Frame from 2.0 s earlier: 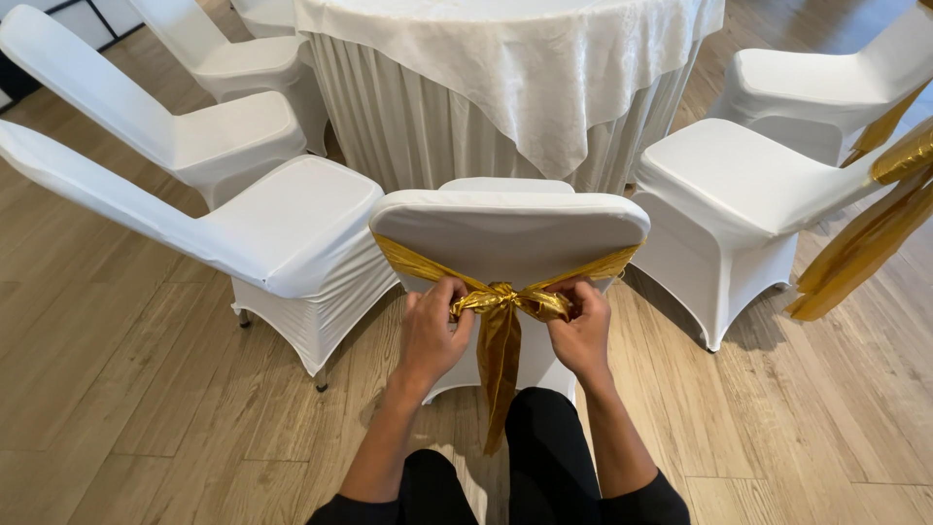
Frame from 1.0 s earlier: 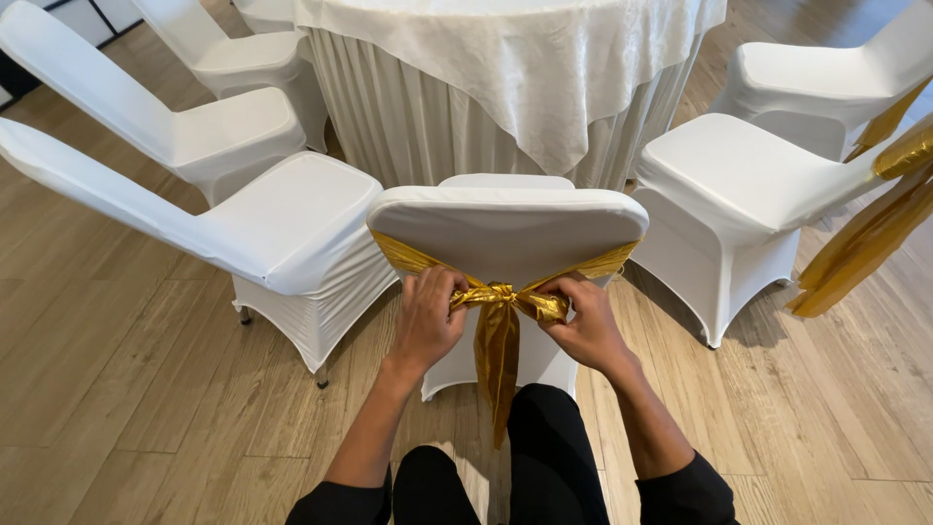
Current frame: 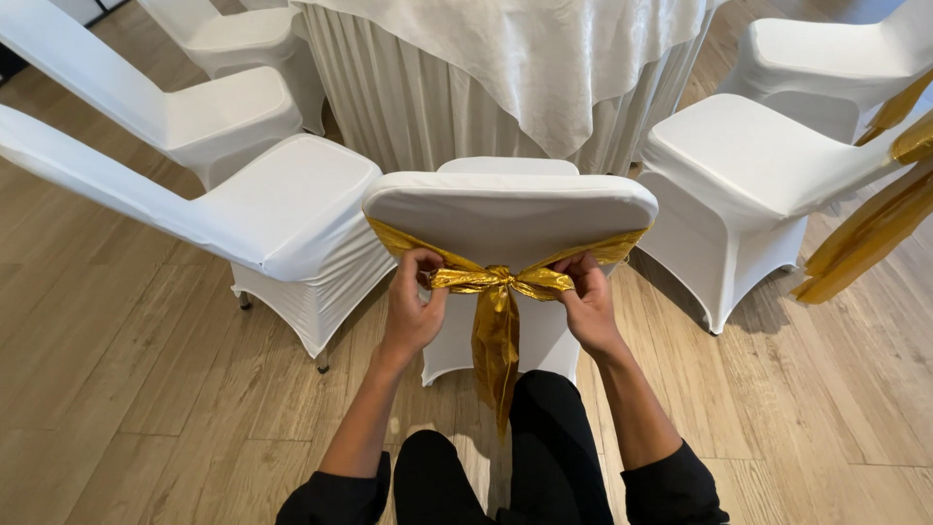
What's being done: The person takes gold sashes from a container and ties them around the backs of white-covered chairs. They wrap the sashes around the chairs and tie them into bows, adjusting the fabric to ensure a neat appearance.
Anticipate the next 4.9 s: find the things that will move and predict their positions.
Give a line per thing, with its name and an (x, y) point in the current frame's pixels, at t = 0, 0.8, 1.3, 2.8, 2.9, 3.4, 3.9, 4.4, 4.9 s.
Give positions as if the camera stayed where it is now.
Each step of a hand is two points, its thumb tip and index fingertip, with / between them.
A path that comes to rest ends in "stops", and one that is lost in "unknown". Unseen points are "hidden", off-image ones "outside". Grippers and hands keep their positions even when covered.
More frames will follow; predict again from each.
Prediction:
left hand: (442, 280)/(438, 264) (452, 282)/(452, 262) (453, 280)/(451, 270) (465, 317)/(445, 257) (409, 287)/(391, 250) (441, 270)/(437, 248) (510, 264)/(499, 265) (384, 272)/(388, 268) (431, 282)/(448, 287)
right hand: (552, 290)/(557, 274) (543, 288)/(547, 274) (548, 281)/(545, 285) (554, 289)/(577, 268) (550, 307)/(574, 279) (547, 280)/(573, 229) (577, 266)/(592, 265) (604, 326)/(609, 324) (459, 283)/(471, 284)

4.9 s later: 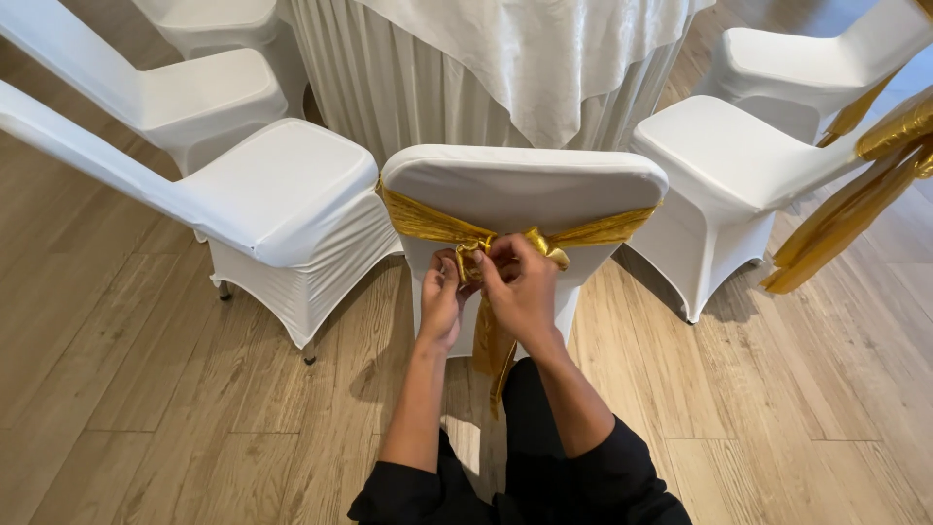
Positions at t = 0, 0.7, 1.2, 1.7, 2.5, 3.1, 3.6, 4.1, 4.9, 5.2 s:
gold satin sash: (496, 251) (500, 249) (511, 252) (512, 242) (509, 240) (510, 237) (510, 240) (507, 242) stops
left hand: (445, 255)/(460, 261) (463, 263)/(454, 257) (382, 263)/(388, 265) (397, 235)/(379, 171) (392, 231)/(378, 174) (418, 232)/(383, 174) (410, 227)/(381, 178) (392, 239)/(370, 217) (437, 274)/(444, 270) (472, 284)/(469, 288)
right hand: (478, 252)/(489, 254) (499, 240)/(517, 236) (710, 235)/(695, 234) (682, 192)/(617, 179) (675, 183)/(651, 174) (677, 174)/(617, 168) (658, 192)/(630, 183) (673, 237)/(662, 229) (551, 290)/(569, 289) (535, 291)/(528, 291)

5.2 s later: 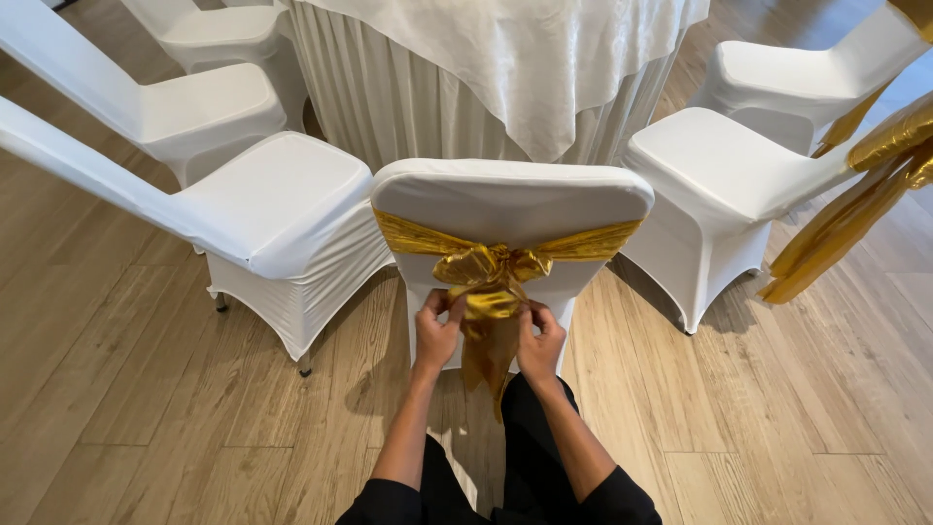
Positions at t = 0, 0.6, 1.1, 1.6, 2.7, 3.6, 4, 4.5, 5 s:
left hand: (463, 298)/(460, 302) (489, 320)/(490, 332) (497, 298)/(468, 272) (480, 312)/(468, 296) (369, 246)/(351, 200) (389, 253)/(371, 201) (367, 255)/(353, 205) (384, 255)/(367, 200) (393, 253)/(369, 204)
right hand: (525, 306)/(519, 305) (518, 313)/(513, 323) (500, 299)/(509, 281) (487, 312)/(502, 299) (687, 214)/(636, 200) (661, 207)/(606, 194) (682, 211)/(624, 199) (659, 204)/(603, 198) (650, 205)/(606, 195)

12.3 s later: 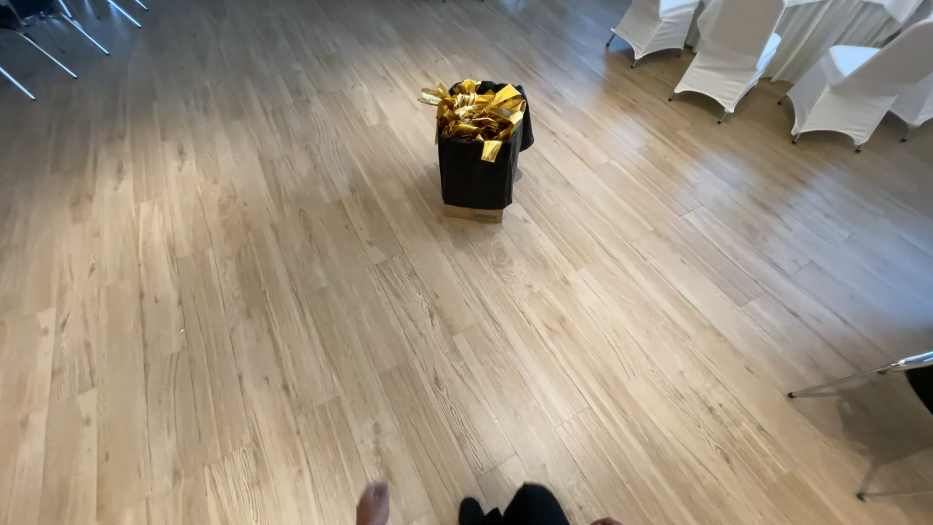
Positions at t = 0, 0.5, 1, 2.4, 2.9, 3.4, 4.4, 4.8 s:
gold satin sash: hidden hidden hidden (473, 76) (460, 63) (470, 35) (462, 50) (460, 33)
left hand: (384, 464)/(378, 462) (392, 283)/(392, 285) (387, 207)/(386, 213) (422, 130)/(422, 138) (452, 70)/(461, 89) (474, 51)/(465, 50) (452, 37)/(458, 42) (457, 26)/(456, 29)

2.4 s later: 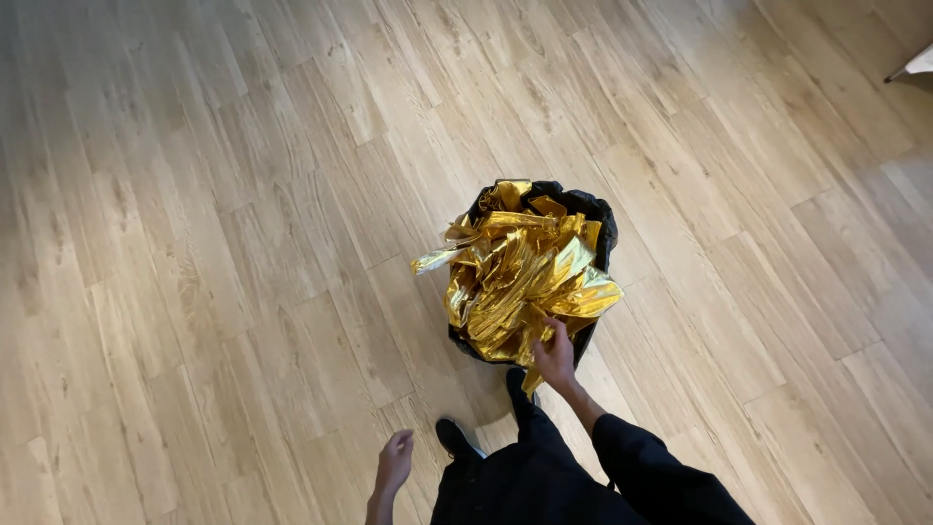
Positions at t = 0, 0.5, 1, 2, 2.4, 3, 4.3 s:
gold satin sash: (510, 299) (482, 323) (505, 286) (485, 323) (479, 326) (333, 394) outside
left hand: (411, 436)/(415, 431) (464, 332)/(486, 340) (512, 307)/(493, 278) (461, 316)/(475, 307) (467, 343)/(468, 336) (307, 408)/(307, 374) outside
right hand: (535, 335)/(546, 319) (508, 333)/(505, 332) (517, 380)/(517, 383) (526, 305)/(533, 274) (523, 315)/(525, 277) (519, 357)/(516, 365) outside

